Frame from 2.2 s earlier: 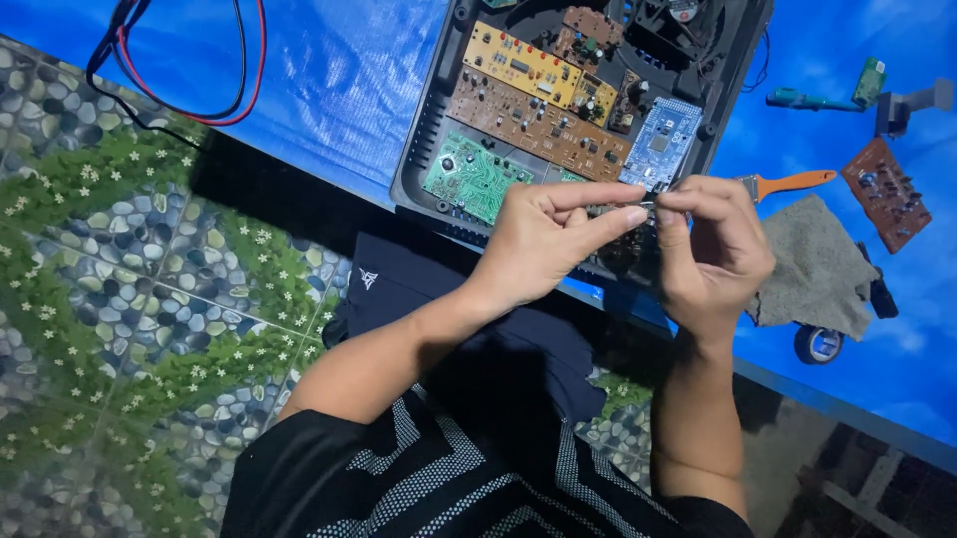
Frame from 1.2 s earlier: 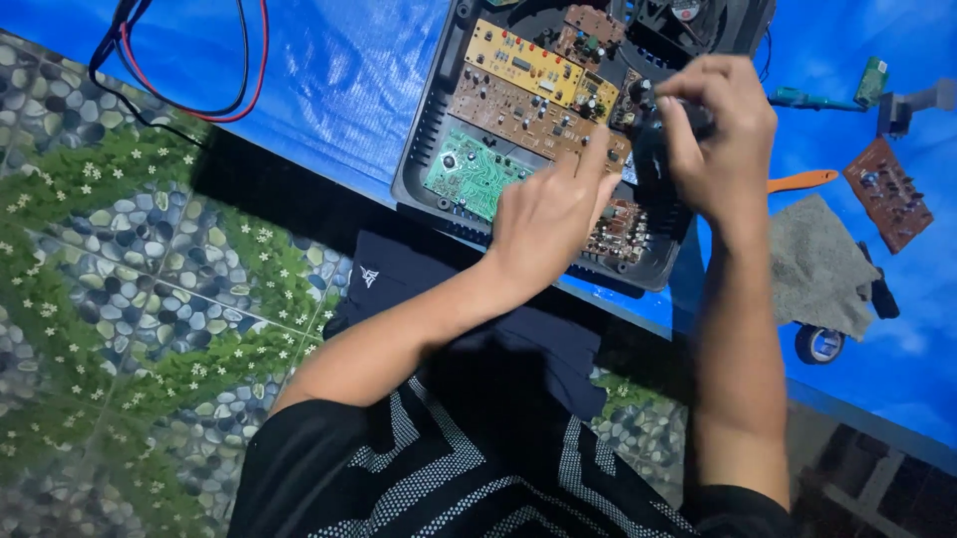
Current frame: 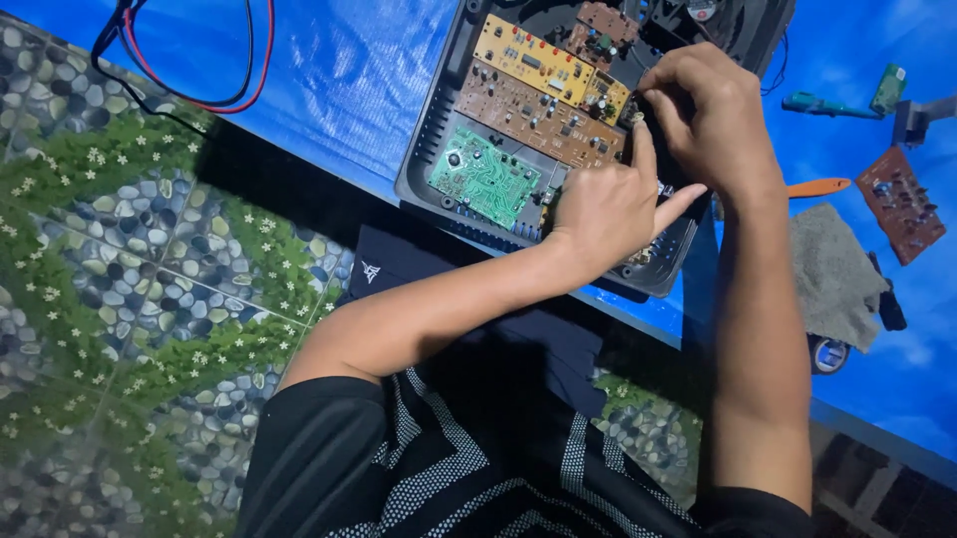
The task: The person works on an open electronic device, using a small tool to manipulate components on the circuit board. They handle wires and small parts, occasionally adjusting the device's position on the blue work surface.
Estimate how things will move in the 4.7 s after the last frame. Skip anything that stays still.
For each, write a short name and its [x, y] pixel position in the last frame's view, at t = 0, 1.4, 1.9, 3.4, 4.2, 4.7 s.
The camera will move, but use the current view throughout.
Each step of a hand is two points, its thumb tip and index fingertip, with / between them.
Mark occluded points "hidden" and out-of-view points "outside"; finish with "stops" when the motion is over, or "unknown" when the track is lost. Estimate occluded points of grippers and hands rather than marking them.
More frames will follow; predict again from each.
left hand: [698, 185]/[620, 120] [687, 178]/[613, 119] [682, 178]/[614, 121] [679, 178]/[614, 123] stops

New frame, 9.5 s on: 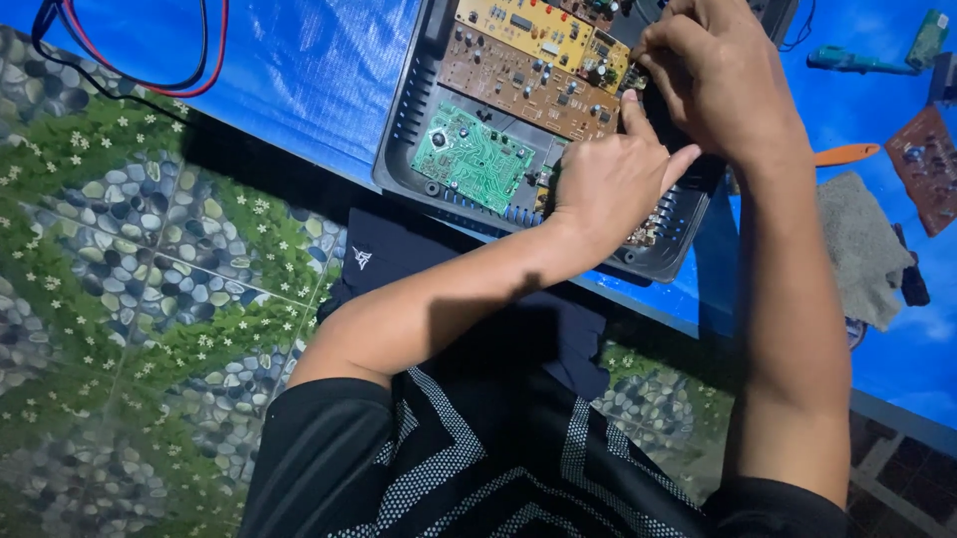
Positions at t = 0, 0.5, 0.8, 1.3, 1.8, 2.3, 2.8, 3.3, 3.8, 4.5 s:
short thin white wire: hidden hidden hidden hidden [667, 48] [680, 67] [655, 63] [600, 254] [608, 288] hidden
left hand: [689, 143]/[617, 89] [692, 142]/[621, 85] [693, 141]/[616, 91] [696, 142]/[616, 97] [696, 146]/[619, 105] [708, 235]/[661, 148] [571, 241]/[559, 206] [593, 255]/[603, 235] [598, 294]/[608, 297] [588, 280]/[610, 266]
right hand: [649, 52]/[653, 42] [651, 52]/[655, 42] [652, 56]/[653, 41] [652, 69]/[651, 52] [694, 55]/[689, 44] [699, 80]/[696, 68] [677, 65]/[680, 55] [604, 256]/[604, 252] [616, 284]/[608, 285] [699, 291]/[708, 267]

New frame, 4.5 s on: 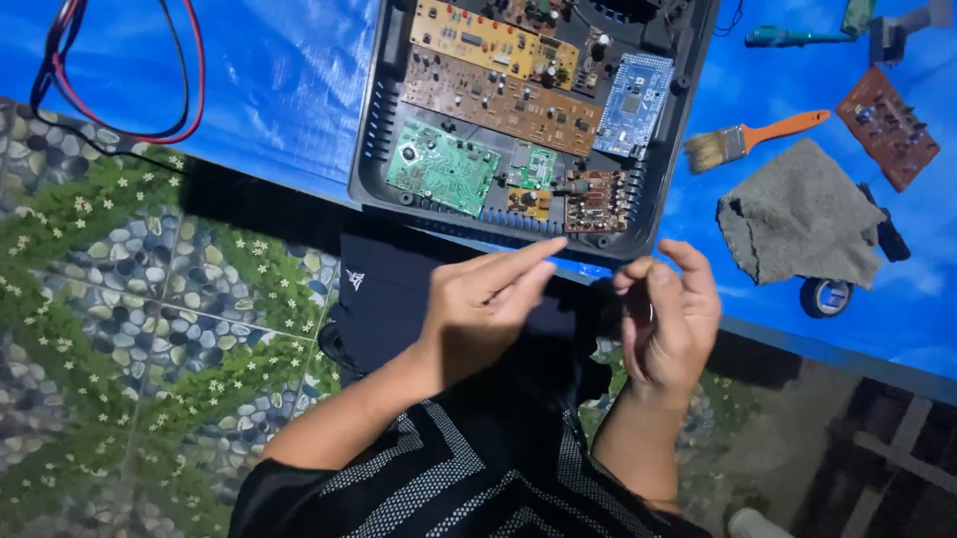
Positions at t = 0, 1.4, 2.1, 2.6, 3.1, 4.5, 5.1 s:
short thin white wire: hidden [599, 283] [604, 274] [589, 283] [583, 281] [613, 67] [607, 65]
left hand: [545, 265]/[561, 248] [575, 272]/[578, 262] [531, 252]/[530, 227] [572, 292]/[577, 277] [572, 300]/[576, 278] [580, 75]/[595, 26] [574, 75]/[583, 49]
right hand: [660, 270]/[667, 247] [642, 286]/[632, 277] [649, 272]/[648, 268] [594, 287]/[594, 286] [575, 290]/[574, 290] [632, 65]/[631, 58] [627, 68]/[624, 58]

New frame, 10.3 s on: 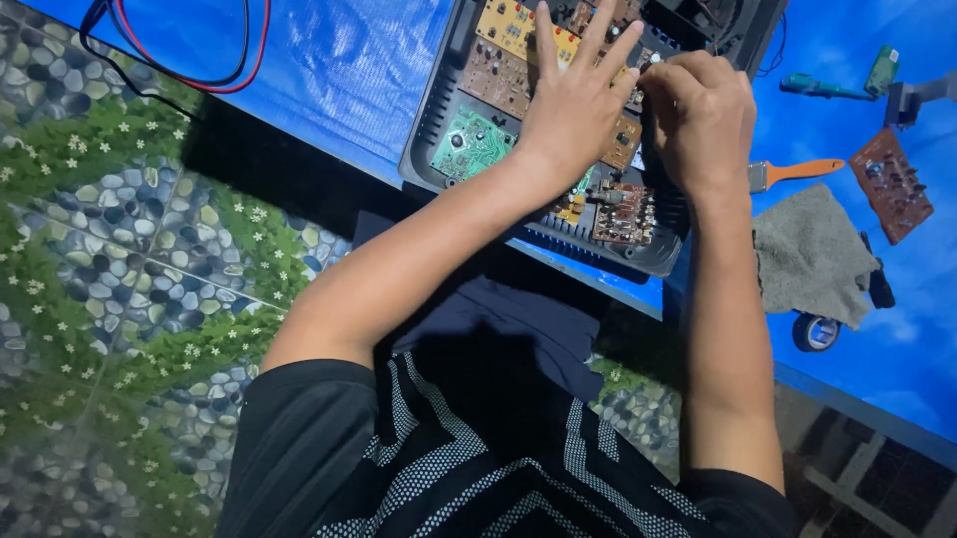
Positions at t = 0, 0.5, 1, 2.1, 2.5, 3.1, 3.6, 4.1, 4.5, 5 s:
short thin white wire: [637, 85] [636, 85] [637, 86] [636, 84] [636, 85] [640, 87] [655, 86] stops
left hand: [609, 97]/[620, 67] [610, 103]/[622, 66] [611, 101]/[622, 68] [608, 100]/[620, 66] [611, 99]/[617, 64] [615, 101]/[621, 66] [609, 99]/[619, 70] [611, 78]/[630, 61] [608, 94]/[620, 78] [613, 101]/[624, 92]
right hand: [655, 86]/[649, 76] [652, 84]/[649, 76] [654, 83]/[652, 78] [649, 86]/[649, 80] [645, 86]/[649, 82] [651, 98]/[647, 88] [684, 105]/[673, 75] [687, 102]/[685, 69] [682, 106]/[683, 70] [677, 107]/[680, 72]

